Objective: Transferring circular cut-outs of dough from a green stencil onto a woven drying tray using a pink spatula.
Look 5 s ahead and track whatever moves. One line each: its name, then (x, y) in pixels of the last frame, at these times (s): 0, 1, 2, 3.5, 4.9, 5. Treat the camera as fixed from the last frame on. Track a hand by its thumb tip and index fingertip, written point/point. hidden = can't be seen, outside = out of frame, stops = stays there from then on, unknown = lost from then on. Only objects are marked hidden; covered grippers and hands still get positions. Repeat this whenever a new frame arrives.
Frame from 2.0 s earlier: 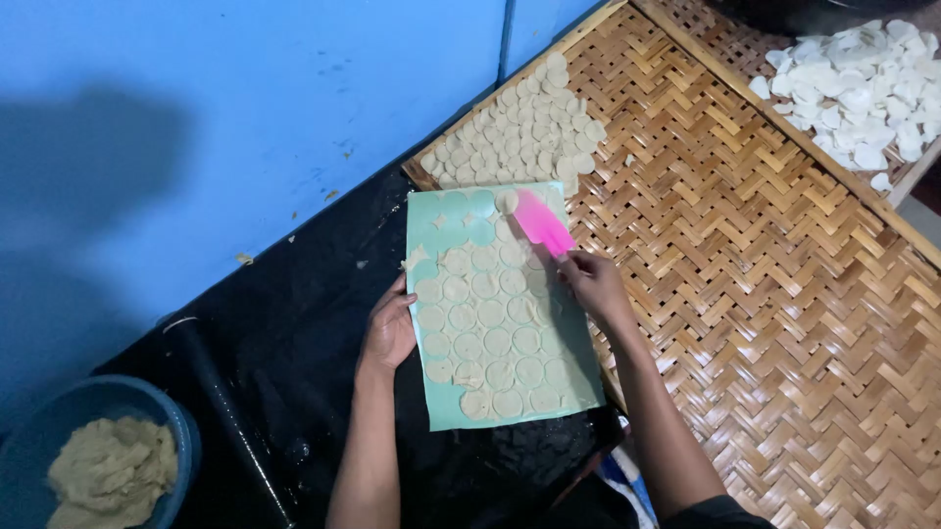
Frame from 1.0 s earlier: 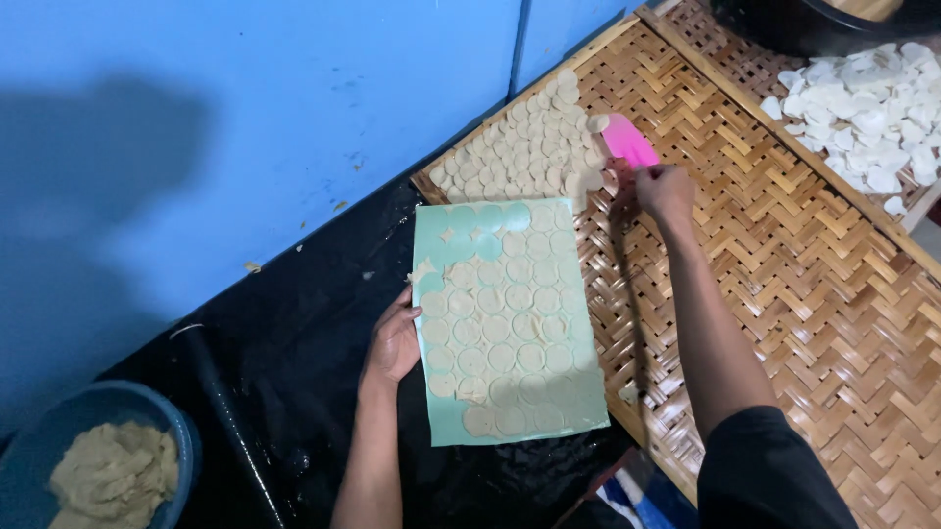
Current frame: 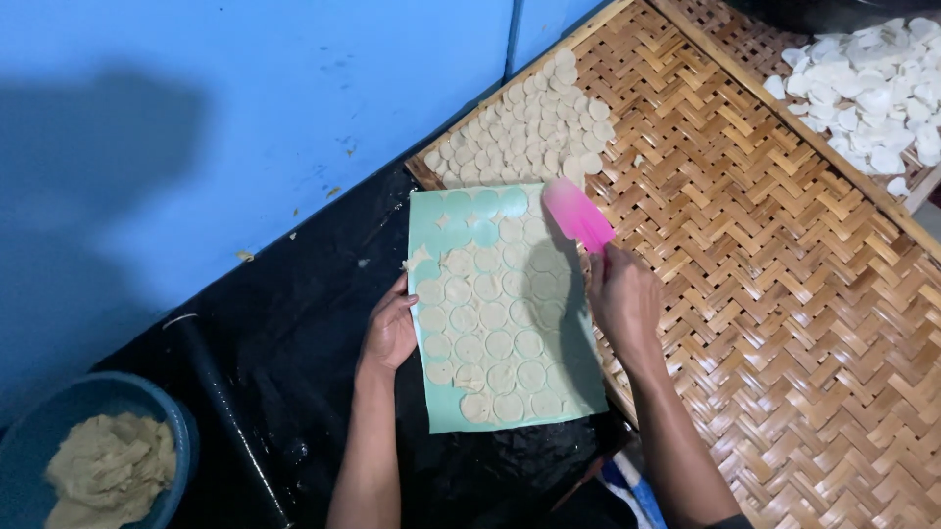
pink spatula: (579, 216) (569, 228) (590, 202) (471, 160) (443, 279) (442, 282)
green stencil sheet: (503, 307) (502, 312) (498, 309) (408, 356) (378, 377) (379, 377)
round dough cut-out: (538, 201) (543, 204) (561, 174) (574, 106) stops
left hand: (412, 298)/(426, 264) (410, 299)/(423, 266) (406, 298)/(422, 266) (320, 393)/(317, 341) (289, 426)/(282, 382) (289, 425)/(283, 383)
right hand: (598, 255)/(605, 247) (586, 264)/(596, 256) (610, 241)/(605, 245) (499, 200)/(505, 195) (470, 307)/(482, 307) (470, 308)/(479, 303)

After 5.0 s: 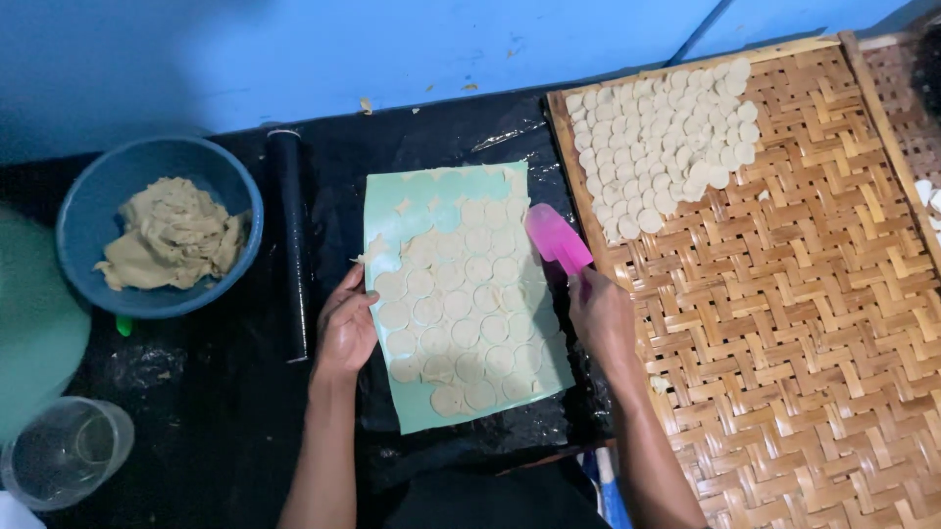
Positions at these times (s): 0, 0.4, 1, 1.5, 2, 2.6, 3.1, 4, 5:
pink spatula: (557, 240) (575, 230) (566, 243) (571, 242) (556, 244) (595, 242) (763, 219) (824, 187) (679, 279)
green stencil sheet: (462, 294) (463, 294) (465, 296) (465, 295) (464, 297) (465, 294) (553, 290) (565, 292) (567, 296)
round dough cut-out: (518, 210) (518, 210) (518, 210) (518, 210) (531, 218) (573, 204) (765, 184) (799, 163) (799, 163)
left hand: (372, 295)/(378, 256) (372, 295)/(380, 256) (376, 293)/(384, 255) (377, 293)/(384, 256) (378, 294)/(384, 257) (377, 296)/(385, 255) (469, 258)/(484, 226) (484, 252)/(498, 219) (489, 250)/(501, 221)
right hand: (574, 275)/(579, 275) (588, 270)/(598, 266) (581, 280)/(587, 279) (584, 281)/(590, 280) (571, 279)/(575, 278) (611, 290)/(597, 293) (757, 265)/(741, 264) (820, 223)/(822, 224) (683, 321)/(691, 321)

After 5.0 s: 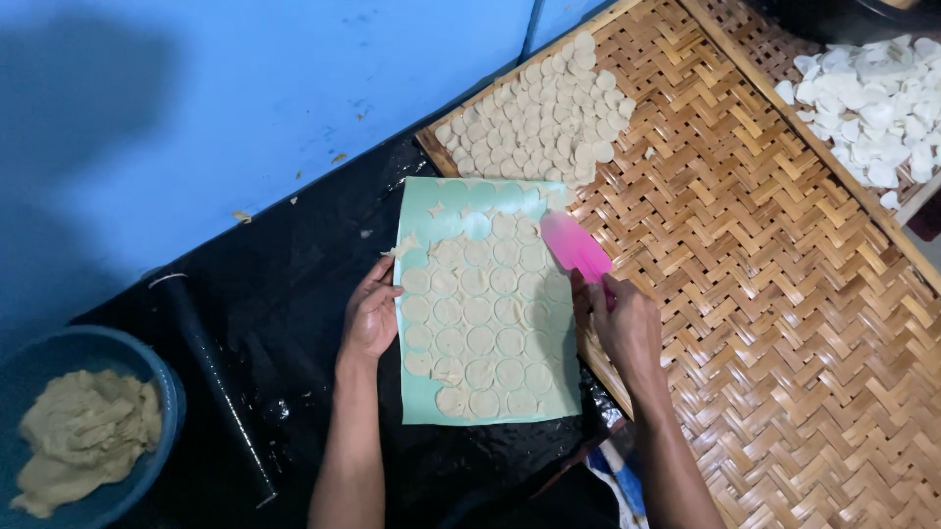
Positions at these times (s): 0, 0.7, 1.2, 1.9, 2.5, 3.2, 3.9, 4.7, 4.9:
pink spatula: (575, 247) (582, 243) (578, 247) (563, 250) (638, 188) (649, 151) (656, 150) (661, 148) (630, 161)
round dough cut-out: (526, 229) (526, 229) (526, 229) (527, 232) (616, 158) (630, 130) (637, 125) (630, 136) (630, 136)
right hand: (593, 285)/(602, 281) (602, 288)/(609, 275) (594, 289)/(602, 278) (590, 280)/(593, 272) (652, 232)/(658, 225) (657, 185)/(665, 184) (667, 193)/(669, 179) (673, 207)/(682, 169) (646, 217)/(650, 206)

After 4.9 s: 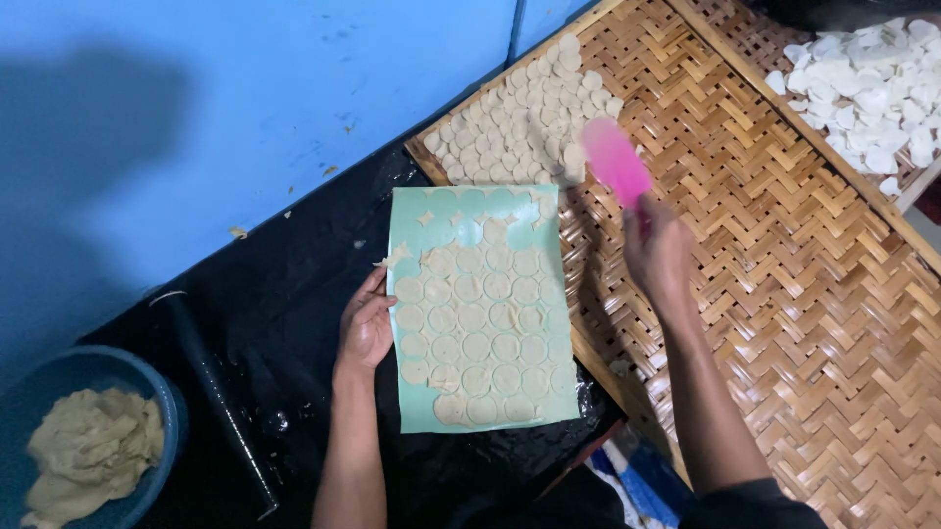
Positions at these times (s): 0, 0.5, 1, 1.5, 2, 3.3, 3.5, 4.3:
pink spatula: (616, 162) (546, 237) (536, 242) (567, 212) (654, 140) (530, 261) (528, 262) (514, 267)
round dough cut-out: (496, 231) (496, 231) (497, 229) (532, 190) (626, 119) stops
right hand: (635, 217)/(639, 206) (573, 276)/(577, 265) (563, 274)/(567, 263) (591, 254)/(585, 251) (663, 172)/(668, 171) (565, 294)/(565, 281) (564, 298)/(562, 282) (547, 296)/(547, 289)

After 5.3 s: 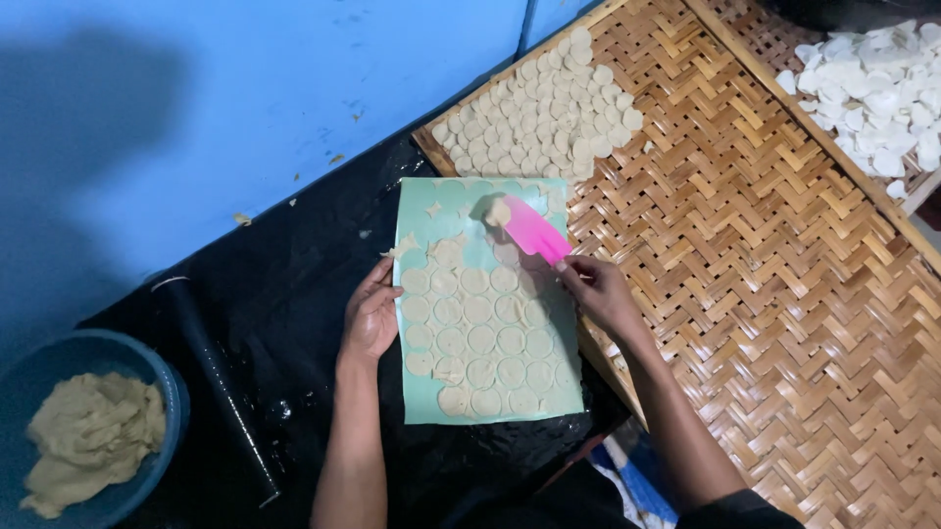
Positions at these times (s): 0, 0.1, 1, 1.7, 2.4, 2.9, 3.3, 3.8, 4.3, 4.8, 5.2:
pink spatula: (534, 231) (530, 228) (446, 256) (477, 214) (633, 19) (634, 10) (631, 21) (631, 18) (511, 136) (447, 248) (439, 265)
round dough cut-out: (497, 213) (493, 211) (404, 245) (440, 195) (600, 0) outside (598, 7) (587, 26) stops
left hand: (396, 289)/(399, 257) (395, 289)/(399, 257) (411, 265)/(404, 254) (411, 264)/(405, 256) (410, 268)/(403, 257) (410, 269)/(403, 257) (410, 270)/(402, 258) (411, 270)/(404, 259) (426, 276)/(401, 236) (411, 270)/(380, 249) (410, 268)/(384, 252)
right hand: (557, 265)/(550, 268) (556, 263)/(550, 266) (475, 286)/(479, 280) (503, 255)/(506, 250) (641, 50)/(651, 50) (656, 30)/(656, 30) (647, 51)/(648, 49) (645, 48)/(647, 31) (549, 181)/(541, 155) (488, 282)/(484, 267) (483, 289)/(477, 276)

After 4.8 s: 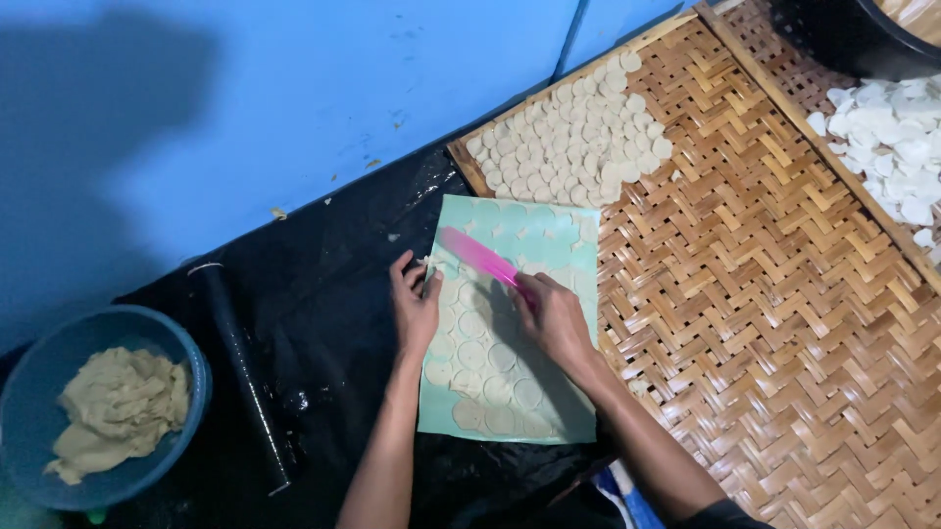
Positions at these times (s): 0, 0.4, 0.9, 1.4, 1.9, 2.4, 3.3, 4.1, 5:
pink spatula: (479, 257) (470, 273) (496, 245) (534, 278) (523, 244) (488, 259) (520, 271) (600, 187) (669, 63)
round dough cut-out: (477, 264) (477, 264) (477, 264) (477, 264) (477, 264) (477, 264) (480, 263) (573, 162) (645, 48)
left hand: (439, 276)/(411, 253) (439, 274)/(415, 256) (426, 275)/(429, 261) stops
right hand: (517, 295)/(513, 279) (510, 301)/(506, 287) (522, 282)/(525, 280) (564, 318)/(563, 307) (551, 286)/(554, 268) (535, 287)/(525, 272) (551, 296)/(549, 291) (616, 227)/(623, 222) (678, 107)/(688, 80)

